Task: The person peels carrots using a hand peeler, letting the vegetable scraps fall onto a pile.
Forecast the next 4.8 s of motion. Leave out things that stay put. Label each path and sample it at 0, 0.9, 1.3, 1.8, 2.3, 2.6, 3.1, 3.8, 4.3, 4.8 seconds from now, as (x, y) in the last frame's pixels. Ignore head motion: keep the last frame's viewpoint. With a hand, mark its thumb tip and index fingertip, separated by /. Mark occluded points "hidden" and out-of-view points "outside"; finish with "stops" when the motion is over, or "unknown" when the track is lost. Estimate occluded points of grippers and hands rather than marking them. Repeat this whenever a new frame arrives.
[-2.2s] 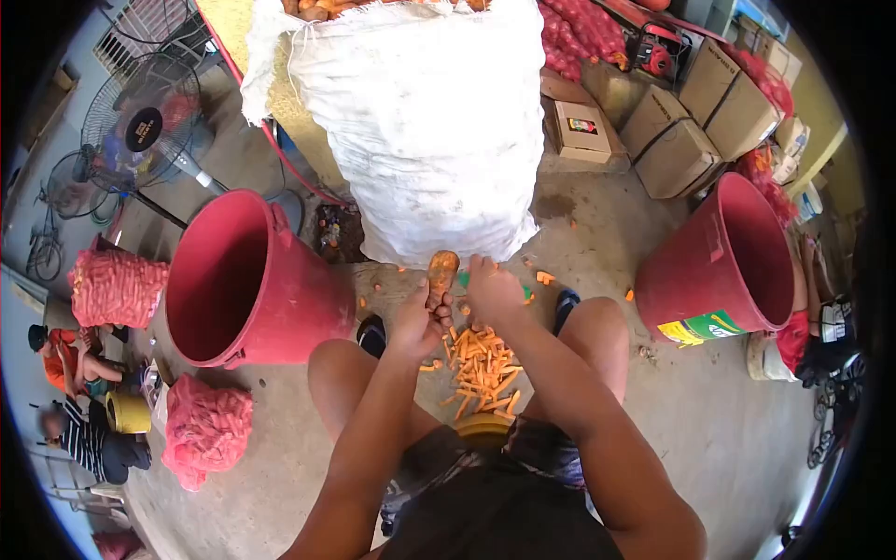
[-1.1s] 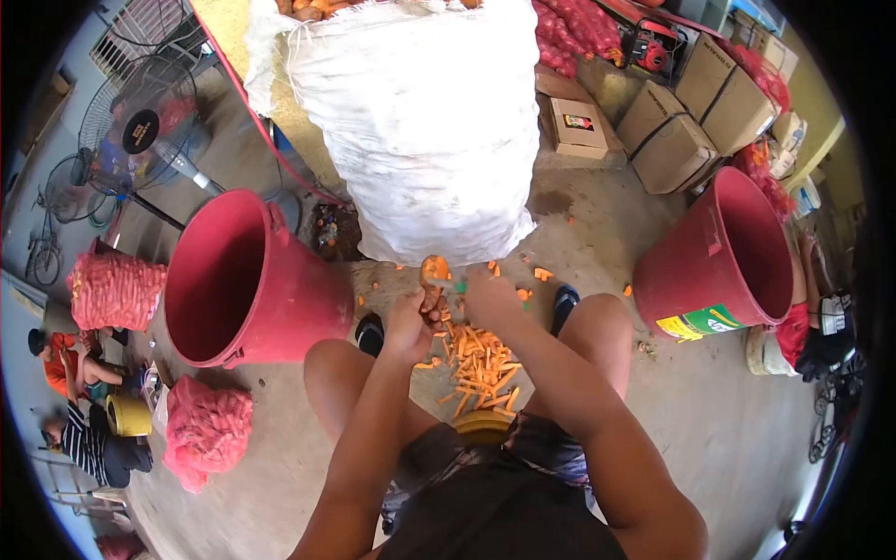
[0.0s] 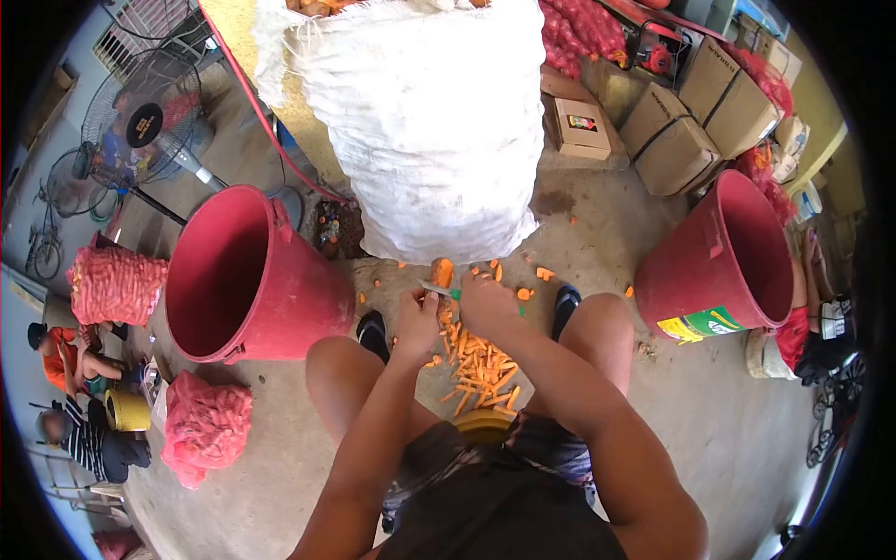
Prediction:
green-handled knife: (449, 293) (457, 282) (450, 289) (449, 291) (457, 287) (471, 276) (476, 270) (450, 284) (476, 272) (455, 284)
orange-red hand peeler: hidden hidden hidden hidden hidden hidden (467, 294) (448, 302) (492, 311) (452, 308)
left hand: (433, 295)/(431, 295) (438, 288)/(430, 281) (434, 296)/(420, 284) (437, 296)/(419, 286) (437, 296)/(420, 288) (441, 301)/(426, 291) (423, 289)/(409, 273) (434, 283)/(418, 280) (432, 290)/(414, 286) (439, 290)/(420, 287)
right hand: (469, 310)/(476, 285) (476, 291)/(480, 272) (473, 301)/(478, 285) (463, 307)/(471, 292) (466, 300)/(473, 287) (484, 296)/(490, 281) (481, 283)/(483, 275) (454, 300)/(464, 284) (492, 294)/(501, 297) (463, 299)/(468, 286)

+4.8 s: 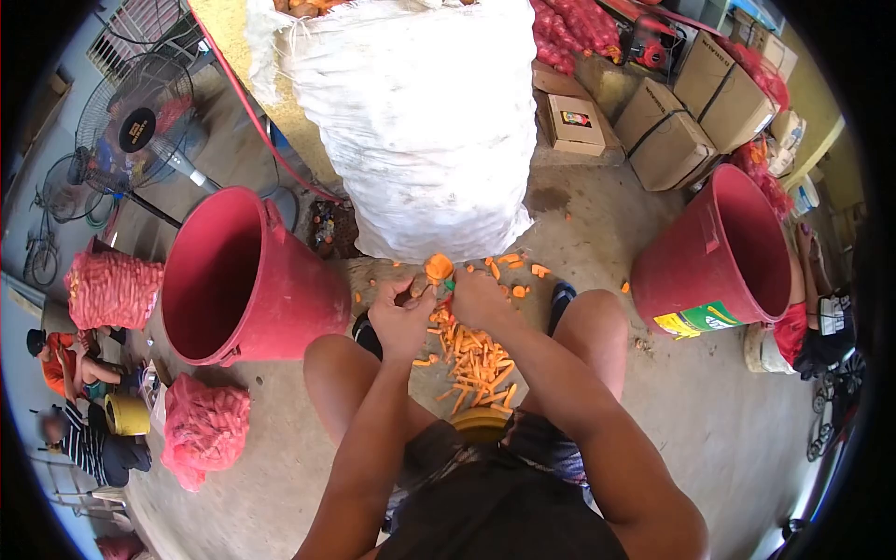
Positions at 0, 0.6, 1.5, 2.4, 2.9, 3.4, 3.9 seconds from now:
large carrot: (431, 273) (437, 274) (425, 266) (433, 281) (435, 281) (396, 285) (426, 306)
green-handled knife: (448, 283) (480, 274) (448, 279) (456, 282) (455, 281) (474, 271) (471, 260)
orange-red hand peeler: (445, 307) (493, 318) (441, 302) (452, 305) (453, 304) (459, 299) (452, 282)
left hand: (431, 289)/(413, 286) (425, 297)/(411, 292) (425, 282)/(406, 273) (433, 299)/(414, 292) (433, 302)/(415, 294) (365, 268)/(366, 247) (422, 274)/(434, 265)
right hand: (456, 298)/(461, 285) (486, 298)/(491, 293) (451, 296)/(454, 277) (460, 296)/(467, 284) (460, 292)/(468, 287) (464, 294)/(463, 277) (453, 292)/(462, 261)

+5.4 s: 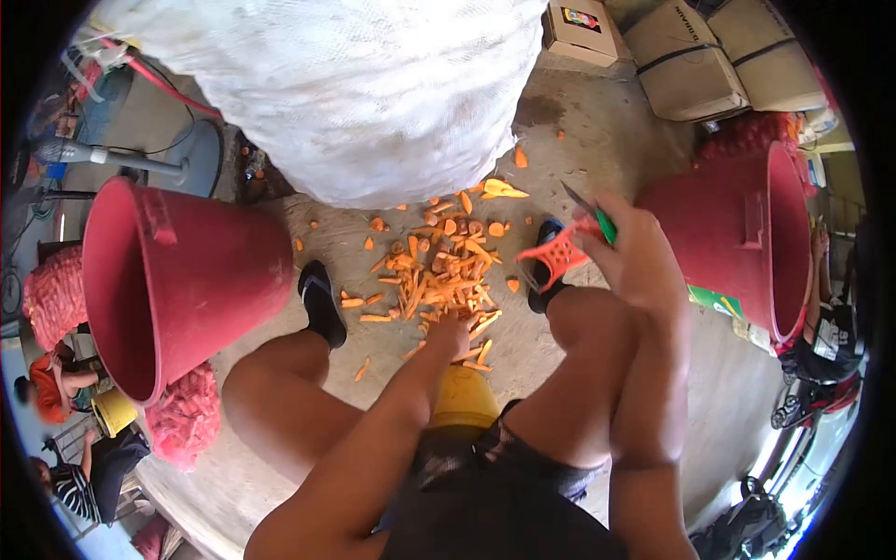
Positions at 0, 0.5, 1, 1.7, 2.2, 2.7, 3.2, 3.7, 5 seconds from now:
large carrot: hidden hidden (391, 288) (387, 343) (385, 364) (381, 381) (364, 374) (370, 360) (380, 385)
green-handled knife: (596, 216) (570, 215) (546, 206) (451, 298) (456, 285) (492, 228) (469, 265) (454, 297) (484, 233)
orange-red hand peeler: (556, 256) (532, 249) (469, 267) (425, 329) (424, 318) (455, 265) (423, 302) (419, 331) (446, 272)
left hand: (464, 339)/(466, 330) (451, 324)/(463, 313) (416, 332)/(401, 225) (403, 381)/(392, 305) (399, 401)/(395, 314) (397, 415)/(403, 324) (380, 401)/(378, 311) (349, 338)/(374, 298) (363, 348)/(404, 346)
right hand: (582, 238)/(590, 214) (558, 231)/(561, 209) (501, 273)/(518, 219) (437, 344)/(444, 283) (434, 341)/(442, 288) (457, 287)/(481, 227) (435, 320)/(451, 261) (422, 352)/(436, 289) (448, 290)/(470, 228)

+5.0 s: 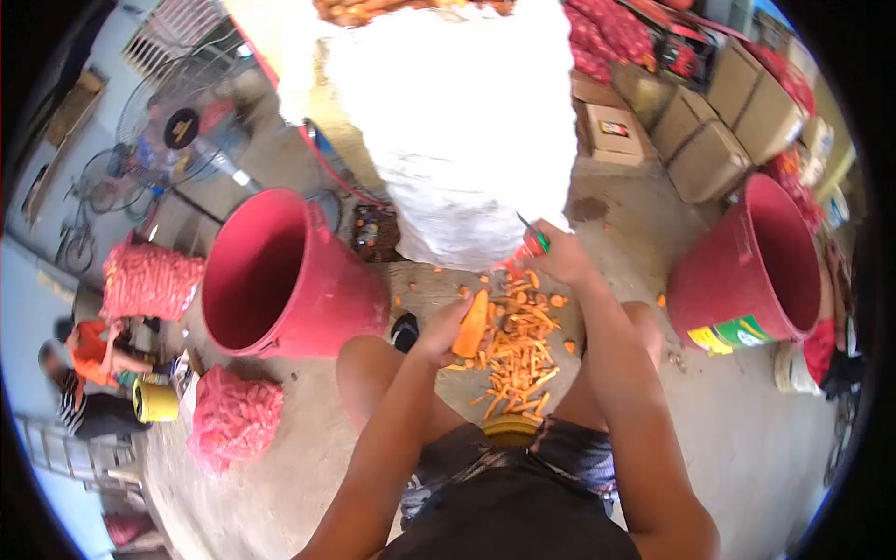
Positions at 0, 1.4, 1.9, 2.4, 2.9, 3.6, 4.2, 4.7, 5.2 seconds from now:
large carrot: (472, 325) (444, 275) (414, 276) hidden hidden hidden hidden hidden hidden
short carrot: hidden hidden hidden hidden (408, 15) (352, 67) (471, 261) (449, 268) (475, 289)
green-handled knife: (538, 235) (484, 286) (516, 273) (545, 260) (556, 262) (543, 251) (496, 269) (515, 281) (525, 246)
orange-red hand peeler: (518, 258) (476, 302) (518, 303) (545, 286) (552, 286) (537, 277) (478, 289) (506, 311) (497, 273)
left hand: (469, 289)/(490, 301) (432, 260)/(432, 269) (398, 262)/(408, 267) (407, 51)/(397, 37) (408, 20)/(405, 18) (346, 74)/(338, 62) (470, 272)/(459, 254) (457, 286)/(444, 245) (480, 308)/(471, 268)
right hand: (519, 264)/(531, 236) (490, 292)/(492, 278) (528, 287)/(529, 280) (555, 272)/(545, 263) (565, 272)/(556, 265) (551, 261)/(543, 252) (495, 279)/(493, 268) (512, 310)/(510, 286) (500, 278)/(504, 252)

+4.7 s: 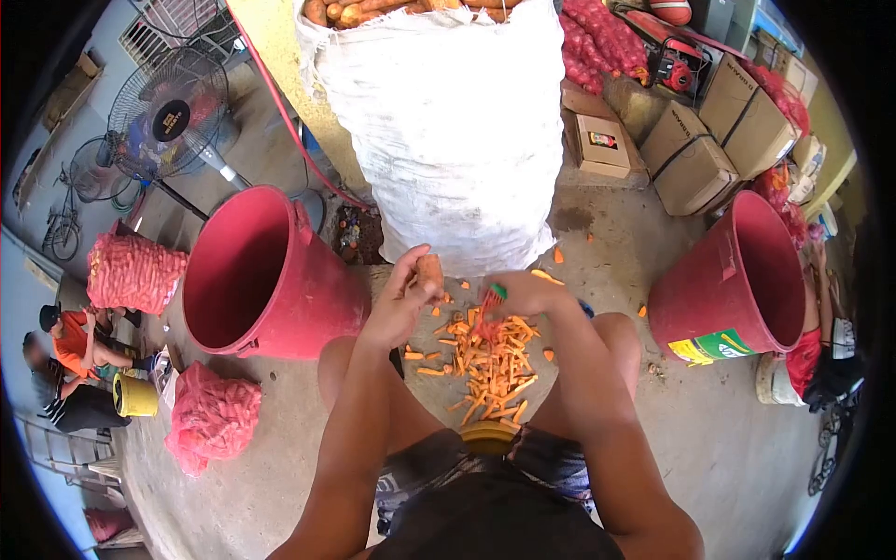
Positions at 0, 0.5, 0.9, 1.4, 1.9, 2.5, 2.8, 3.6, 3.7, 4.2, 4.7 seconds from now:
short carrot: (430, 274) (455, 296) (456, 305) (460, 296) (450, 287) (442, 275) (437, 275) (454, 288) (448, 287) (442, 274) (457, 288)
green-handled knife: (496, 290) (507, 255) (524, 244) (511, 250) (524, 240) (510, 245) (521, 240) (516, 247) (530, 234) (513, 249) (517, 248)
orange-red hand peeler: (486, 319) (478, 282) (497, 262) (487, 271) (490, 256) (481, 261) (486, 253) (486, 266) (503, 253) (482, 263) (486, 264)
left hand: (436, 293)/(425, 252) (460, 316)/(452, 275) (452, 329)/(452, 285) (456, 310)/(451, 274) (438, 298)/(449, 267) (434, 283)/(440, 256) (420, 283)/(439, 258) (450, 297)/(454, 270) (438, 299)/(447, 268) (434, 278)/(441, 260) (450, 291)/(460, 269)
right hand: (492, 319)/(490, 295) (480, 287)/(485, 261) (491, 270)/(498, 248) (481, 280)/(487, 257) (491, 264)/(500, 243) (478, 265)/(488, 242) (490, 257)/(503, 240) (487, 274)/(496, 251) (503, 257)/(515, 239) (480, 269)/(491, 246) (488, 266)/(497, 245)

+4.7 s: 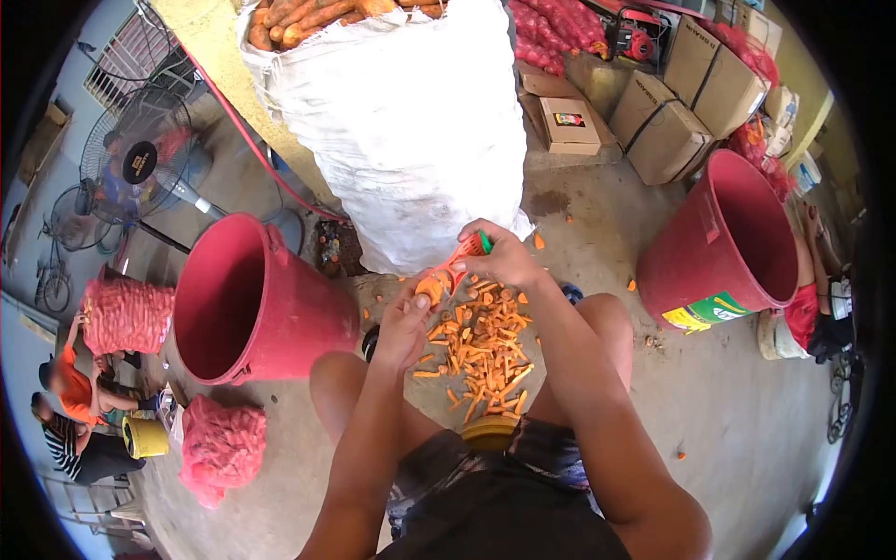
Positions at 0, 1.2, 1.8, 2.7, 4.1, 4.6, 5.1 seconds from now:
short carrot: (428, 290) (423, 284) (428, 292) (255, 278) hidden hidden hidden
thick carrot: hidden hidden hidden hidden (330, 58) (413, 284) (423, 302)
green-handled knife: (484, 241) (500, 225) (465, 258) (495, 277) (507, 257) (467, 269) (471, 291)
orange-red hand peeler: (455, 262) (468, 246) (452, 279) (501, 303) (506, 282) (457, 297) (483, 326)
left hand: (421, 294)/(430, 270) (409, 294)/(421, 265) (413, 284)/(430, 281) (227, 297)/(260, 261) (304, 61)/(294, 42) (409, 279)/(413, 263) (424, 298)/(421, 277)
right hand: (457, 264)/(464, 241) (472, 249)/(484, 229) (462, 275)/(461, 254) (513, 287)/(501, 279) (518, 268)/(507, 260) (466, 281)/(463, 273) (480, 302)/(479, 296)

